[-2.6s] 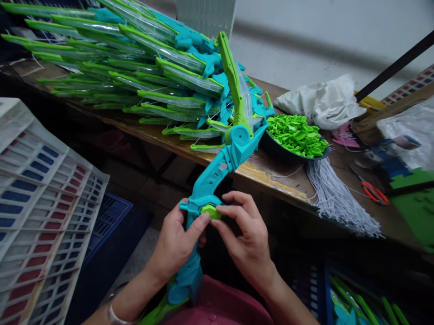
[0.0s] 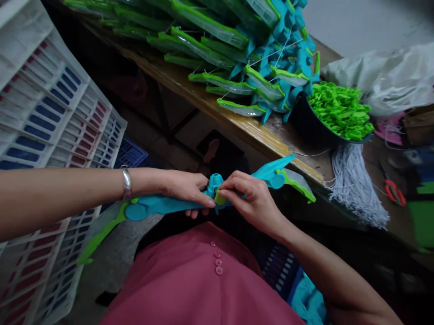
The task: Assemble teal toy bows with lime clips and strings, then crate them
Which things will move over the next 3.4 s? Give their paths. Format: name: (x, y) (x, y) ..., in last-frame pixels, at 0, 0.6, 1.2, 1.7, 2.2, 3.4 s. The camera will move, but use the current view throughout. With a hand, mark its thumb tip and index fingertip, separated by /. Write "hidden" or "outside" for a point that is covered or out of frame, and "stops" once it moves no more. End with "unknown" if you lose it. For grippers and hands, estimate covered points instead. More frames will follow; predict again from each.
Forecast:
teal toy bow with lime limbs: (212, 194) (206, 203) (208, 207) (209, 202) (212, 200) (207, 200)
lime plastic clip: (220, 197) (213, 201) (204, 211) (206, 208) (210, 204) hidden
left hand: (218, 207)/(209, 212) (213, 219)/(196, 223) (205, 224)/(193, 221) (206, 219)/(196, 215) (210, 213)/(202, 206) (205, 213)/(204, 205)
right hand: (221, 189)/(219, 195) (212, 202)/(214, 194) (204, 215)/(206, 208) (205, 209)/(211, 205) (210, 206)/(213, 199) (297, 157)/(294, 156)

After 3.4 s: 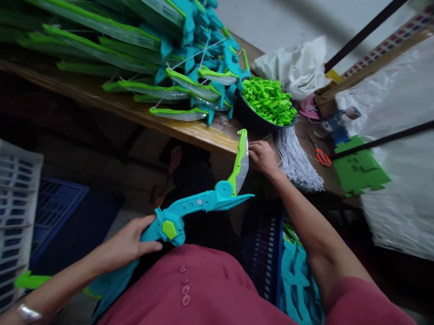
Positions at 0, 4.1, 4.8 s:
teal toy bow with lime limbs: (166, 226) (190, 221) (173, 232)
lime plastic clip: (170, 229) (190, 225) hidden
left hand: (165, 244)/(165, 232) (59, 191)/(58, 192) outside/(10, 215)

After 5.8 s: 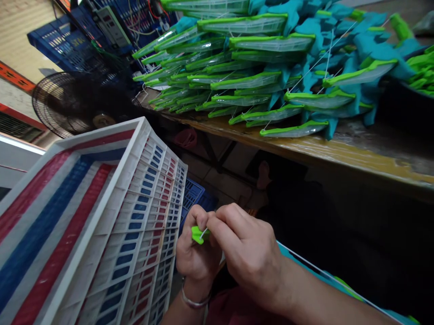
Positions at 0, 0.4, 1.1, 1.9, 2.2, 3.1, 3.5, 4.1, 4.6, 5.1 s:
teal toy bow with lime limbs: (312, 273) (313, 271) (359, 284) (365, 290) (364, 287) (357, 280) (354, 280) (355, 278) (357, 278) (352, 278)
white bow string: (325, 275) (326, 276) (379, 249) (364, 248) (363, 246) (355, 240) (355, 239) (354, 238) (358, 240) (353, 239)
left hand: (192, 226)/(203, 234) (193, 217)/(205, 227) (210, 209)/(214, 195) (225, 218)/(229, 220) (223, 215)/(228, 218) (226, 214)/(230, 220) (226, 214)/(227, 218) (228, 212)/(233, 222) (231, 212)/(232, 218) (228, 212)/(233, 223)
right hand: (214, 232)/(207, 233) (210, 237)/(202, 231) (238, 208)/(227, 222) (224, 218)/(229, 221) (232, 218)/(228, 231) (237, 215)/(241, 224) (234, 214)/(230, 220) (239, 212)/(238, 222) (238, 206)/(240, 215) (238, 213)/(233, 220)

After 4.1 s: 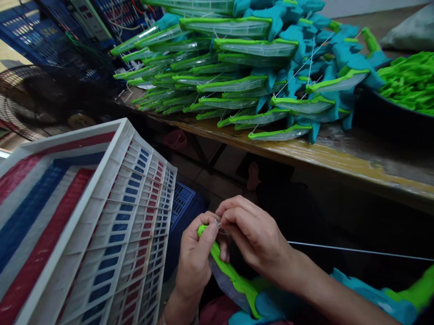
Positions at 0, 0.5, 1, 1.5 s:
right hand: (227, 223)/(226, 234) (226, 216)/(228, 225) (226, 225)/(220, 232) (231, 221)/(229, 232)

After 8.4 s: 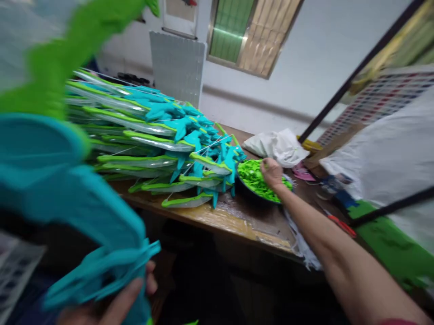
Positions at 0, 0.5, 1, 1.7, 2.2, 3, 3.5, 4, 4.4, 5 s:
teal toy bow with lime limbs: hidden (128, 266) (154, 307) outside outside outside outside outside outside outside
lime plastic clip: hidden (149, 277) outside outside outside outside outside outside outside outside
right hand: (262, 160)/(264, 162) (149, 296)/(144, 304) outside outside outside outside outside outside outside outside/(182, 319)

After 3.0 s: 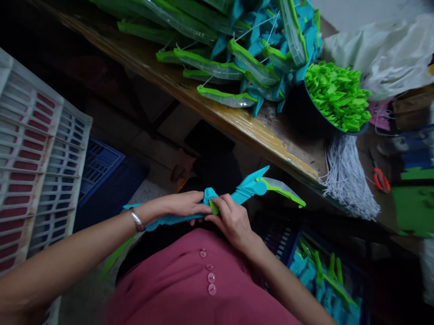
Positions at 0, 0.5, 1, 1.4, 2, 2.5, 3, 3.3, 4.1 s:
teal toy bow with lime limbs: (207, 202) (207, 201) (211, 203) (210, 201) (210, 203) (210, 203) (211, 203) (206, 203) (204, 216)
lime plastic clip: (214, 208) (212, 203) (213, 204) (212, 203) (212, 203) (212, 202) (213, 203) (209, 201) (206, 214)
left hand: (214, 211)/(209, 212) (216, 208)/(209, 211) (217, 209)/(210, 211) (214, 208)/(208, 208) (215, 211)/(207, 213) (211, 216)/(207, 214) (215, 214)/(207, 214) (209, 214)/(200, 214) (198, 229)/(192, 223)
right hand: (205, 216)/(211, 203) (205, 215)/(209, 202) (213, 205)/(213, 194) (215, 201)/(212, 194) (213, 210)/(203, 188) (215, 208)/(205, 191) (214, 209)/(205, 192) (207, 207)/(201, 196) (205, 221)/(203, 207)

